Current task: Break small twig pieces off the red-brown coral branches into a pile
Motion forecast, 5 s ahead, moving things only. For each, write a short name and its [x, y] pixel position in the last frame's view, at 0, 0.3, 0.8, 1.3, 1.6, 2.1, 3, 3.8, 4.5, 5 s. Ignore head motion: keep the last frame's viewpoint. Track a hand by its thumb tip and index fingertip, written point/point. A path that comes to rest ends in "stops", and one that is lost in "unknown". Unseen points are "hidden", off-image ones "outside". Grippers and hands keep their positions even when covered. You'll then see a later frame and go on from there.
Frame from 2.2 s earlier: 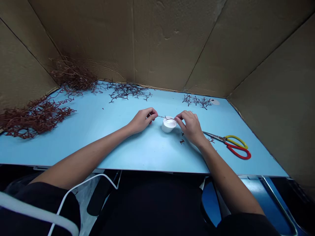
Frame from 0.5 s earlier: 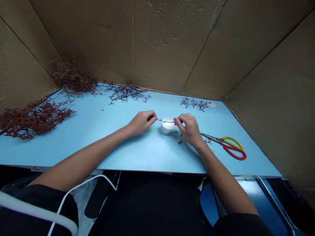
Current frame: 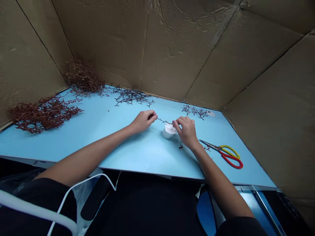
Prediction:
forked dark brown coral twig: [165, 122] [170, 121] [171, 122] [173, 122] [171, 125] [199, 107] [186, 105] [167, 111] stops
left hand: [157, 117]/[155, 121] [160, 120]/[159, 123] [162, 122]/[161, 124] [163, 121]/[161, 123] [164, 118]/[162, 121] [181, 137]/[180, 136] [170, 125]/[170, 126] [160, 119]/[164, 118] stops
right hand: [173, 121]/[175, 127] [179, 121]/[179, 126] [181, 122]/[181, 124] [182, 122]/[181, 125] [177, 127]/[176, 129] [200, 115]/[196, 115] [187, 113]/[181, 116] [166, 118]/[166, 121] stops

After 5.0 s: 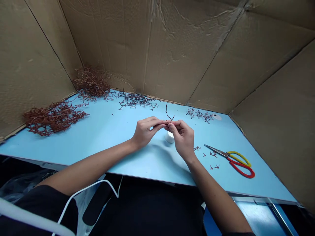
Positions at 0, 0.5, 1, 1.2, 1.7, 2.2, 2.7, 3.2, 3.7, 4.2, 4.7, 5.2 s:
forked dark brown coral twig: [169, 117] [167, 121] [169, 124] [169, 124] [168, 125] [195, 125] [237, 142] [221, 142] [189, 138] [185, 140] stops
left hand: [165, 125]/[168, 124] [164, 120]/[166, 118] [166, 123]/[167, 122] [166, 124]/[167, 123] [167, 125]/[167, 124] [166, 124]/[168, 116] [190, 150]/[193, 152] [183, 151]/[187, 154] [179, 136]/[172, 129] [179, 140]/[177, 128] stops
right hand: [169, 124]/[168, 126] [169, 127]/[169, 134] [170, 128]/[176, 135] [170, 128]/[175, 135] [169, 128]/[173, 135] [191, 122]/[191, 129] [240, 147]/[233, 156] [223, 148]/[218, 153] [194, 141]/[192, 145] [189, 145]/[185, 151] stops

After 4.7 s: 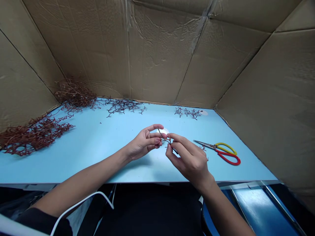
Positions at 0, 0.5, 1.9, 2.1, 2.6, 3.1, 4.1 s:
forked dark brown coral twig: [167, 140] [168, 141] [166, 141] [166, 141] [165, 139] [167, 138] [222, 149]
left hand: [163, 141]/[162, 129] [163, 142]/[163, 130] [165, 141]/[160, 128] [165, 141]/[160, 128] [165, 141]/[161, 127] [167, 138]/[158, 126] [177, 153]/[183, 151]
right hand: [172, 144]/[168, 150] [172, 143]/[169, 149] [169, 145]/[164, 149] [168, 144]/[164, 148] [168, 146]/[165, 148] [171, 144]/[173, 140] [227, 144]/[226, 147]

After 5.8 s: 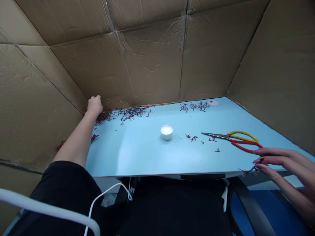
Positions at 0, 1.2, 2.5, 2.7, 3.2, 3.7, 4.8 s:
forked dark brown coral twig: [250, 170] [221, 159] [178, 150] [179, 150] [177, 150] [201, 112] [199, 110]
left hand: [113, 96]/[111, 98] [182, 136]/[177, 139] [172, 142]/[173, 142] [172, 142]/[174, 144] [172, 143]/[174, 145] [173, 142]/[175, 136] [172, 158]/[177, 158]
right hand: [259, 166]/[255, 164] [225, 153]/[224, 156] [171, 140]/[175, 145] [172, 141]/[176, 146] [170, 143]/[173, 147] [193, 105]/[198, 108] [205, 143]/[202, 145]

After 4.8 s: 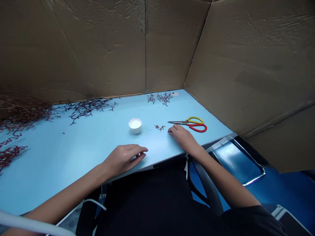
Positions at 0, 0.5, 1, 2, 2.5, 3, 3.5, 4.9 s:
small white cup: [135, 126] [135, 126] [135, 126] [135, 126] [85, 128] [76, 130] stops
bunch of tiny red-brown twig clippings: [159, 128] [159, 128] [159, 128] [158, 127] [158, 127] [162, 124] [162, 130] [152, 122]
left hand: [143, 154]/[148, 153] [103, 131]/[105, 132] [96, 127]/[99, 125] [140, 132]/[135, 111] [95, 131]/[79, 109] [107, 130]/[107, 123] [126, 132]/[121, 120] [154, 141]/[153, 125]
right hand: [171, 132]/[169, 134] [171, 136]/[171, 135] [65, 89]/[59, 90] [156, 132]/[156, 125] [158, 127]/[157, 130] [163, 123]/[162, 126] [162, 128]/[161, 131] [156, 123]/[150, 118]

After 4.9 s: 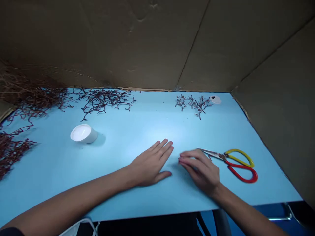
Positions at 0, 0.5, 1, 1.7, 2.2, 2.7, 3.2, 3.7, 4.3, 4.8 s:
bunch of tiny red-brown twig clippings: [179, 159] hidden hidden [188, 150] [188, 149] [225, 143] [199, 134] [215, 131] [219, 135] [178, 151]
left hand: [172, 175]/[175, 149] [172, 171]/[173, 148] [167, 162]/[171, 147] outside outside/[169, 207] outside/[201, 232] outside [183, 138]/[181, 121] [158, 224]/[158, 222] outside

